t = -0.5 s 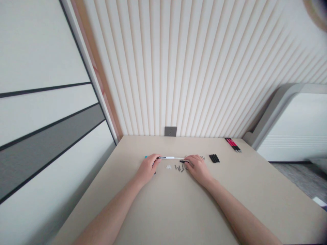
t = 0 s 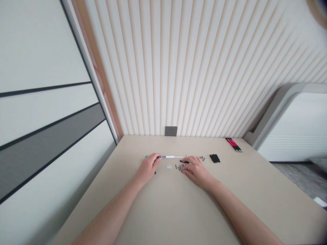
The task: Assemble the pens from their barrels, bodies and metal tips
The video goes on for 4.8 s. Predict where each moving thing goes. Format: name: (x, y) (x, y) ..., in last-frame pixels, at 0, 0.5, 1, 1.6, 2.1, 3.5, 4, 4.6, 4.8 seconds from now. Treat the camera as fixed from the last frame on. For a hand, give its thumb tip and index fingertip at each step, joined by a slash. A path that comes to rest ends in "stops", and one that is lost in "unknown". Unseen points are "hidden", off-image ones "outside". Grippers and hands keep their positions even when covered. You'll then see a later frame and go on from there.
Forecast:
white pen barrel with black clip: (167, 157) (168, 157) (168, 158) (169, 160) (167, 157) (169, 161) stops
right hand: (184, 170)/(183, 172) (190, 159)/(188, 160) (189, 161)/(187, 162) (186, 164)/(184, 158) (188, 163)/(186, 162) (188, 162)/(185, 161) (188, 161)/(185, 166) (186, 166)/(184, 160) (188, 164)/(187, 168)

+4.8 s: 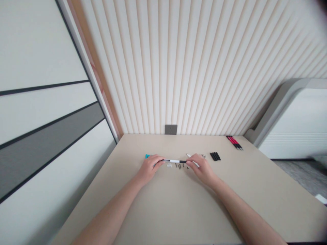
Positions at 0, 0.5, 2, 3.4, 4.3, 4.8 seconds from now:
right hand: (188, 163)/(187, 166) (188, 161)/(188, 170) (190, 161)/(186, 158) (190, 160)/(187, 159) (188, 161)/(186, 160) (187, 160)/(187, 169)

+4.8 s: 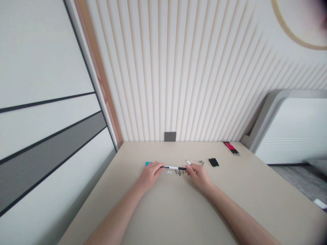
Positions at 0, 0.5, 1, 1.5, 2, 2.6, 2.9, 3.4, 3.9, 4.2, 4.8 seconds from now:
black pen grip body: (182, 169) (182, 169) (182, 171) (182, 169) (182, 168) (182, 174) (175, 177) (169, 186) (171, 184) (173, 178) (181, 168)
metal pen tip: (188, 168) (188, 169) hidden hidden hidden hidden hidden (169, 194) (172, 193) hidden hidden
left hand: (163, 168)/(166, 168) (162, 168)/(165, 168) (162, 169)/(165, 169) (163, 169)/(165, 169) (163, 169)/(165, 169) (165, 169)/(166, 168) (167, 164)/(167, 160) (170, 170)/(168, 158) (169, 168)/(164, 154) (167, 166)/(162, 153) (166, 165)/(166, 165)
right hand: (187, 166)/(187, 175) (187, 169)/(185, 171) (188, 170)/(186, 176) (188, 171)/(187, 175) (188, 170)/(186, 171) (187, 176)/(188, 182) (179, 182)/(182, 189) (180, 181)/(185, 189) (182, 180)/(183, 186) (176, 184)/(176, 185) (185, 171)/(184, 170)

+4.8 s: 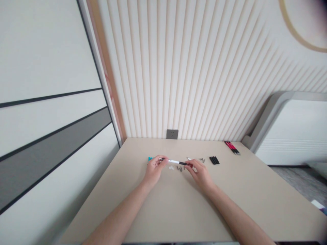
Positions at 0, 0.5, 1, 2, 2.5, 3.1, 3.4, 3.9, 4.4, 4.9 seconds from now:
white pen barrel with black clip: (170, 161) (170, 162) (170, 162) (188, 145) (190, 144) (230, 149) (229, 147) stops
black pen grip body: (183, 163) (183, 166) (182, 167) (196, 152) (198, 152) (233, 154) (232, 152) stops
left hand: (168, 160)/(168, 160) (168, 160)/(168, 160) (167, 159)/(167, 160) (158, 158)/(160, 158) (151, 157)/(152, 159) (156, 160)/(156, 160) (156, 160)/(157, 161) (158, 161)/(159, 162) (150, 160)/(149, 159) (152, 161)/(153, 160)
right hand: (186, 166)/(185, 165) (187, 167)/(185, 169) (187, 170)/(185, 176) (200, 156)/(198, 158) (201, 155)/(199, 159) (235, 155)/(234, 159) (233, 151)/(233, 155) (232, 151)/(234, 155) (219, 150)/(217, 149) (178, 163)/(176, 165)

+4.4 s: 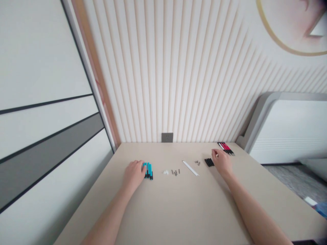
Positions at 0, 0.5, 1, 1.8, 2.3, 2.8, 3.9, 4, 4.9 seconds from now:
teal pen barrel with black clip: hidden hidden (148, 169) (149, 164) (159, 166) (161, 170) (163, 172) stops
left hand: (144, 166)/(143, 165) (147, 167)/(148, 166) (146, 167)/(148, 166) (147, 165)/(149, 164) (158, 169)/(162, 167) (161, 172)/(163, 171) (162, 174)/(165, 173) (161, 175)/(165, 173) (163, 178)/(166, 175)
right hand: (213, 152)/(212, 152) (173, 168)/(171, 170) (188, 162)/(186, 163) (173, 175)/(170, 172) (173, 174)/(170, 169) (171, 179)/(169, 177) (172, 179)/(169, 181) (173, 177)/(170, 177) (173, 175)/(169, 173)

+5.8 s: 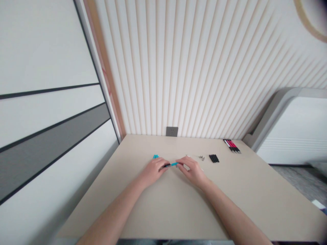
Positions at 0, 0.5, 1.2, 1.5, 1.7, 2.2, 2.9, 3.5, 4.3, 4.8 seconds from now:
teal pen barrel with black clip: (171, 165) (168, 162) (170, 163) (170, 163) (171, 163) (171, 164) (170, 162) (168, 158) (169, 162) (165, 155)
white ink refill: hidden hidden (190, 158) (187, 161) (188, 161) (190, 158) (187, 156) (185, 155) (180, 163) (177, 152)
left hand: (167, 168)/(170, 166) (167, 166)/(169, 164) (165, 164)/(166, 164) (165, 165)/(166, 164) (165, 165)/(166, 164) (165, 166)/(166, 165) (165, 165)/(166, 165) (162, 160)/(163, 160) (164, 163)/(166, 163) (160, 157)/(161, 157)
right hand: (179, 165)/(175, 163) (186, 157)/(183, 155) (192, 160)/(191, 162) (191, 162)/(189, 164) (190, 162)/(186, 162) (190, 158)/(184, 154) (190, 152)/(193, 153) (187, 155)/(187, 155) (182, 163)/(181, 166) (187, 158)/(185, 157)

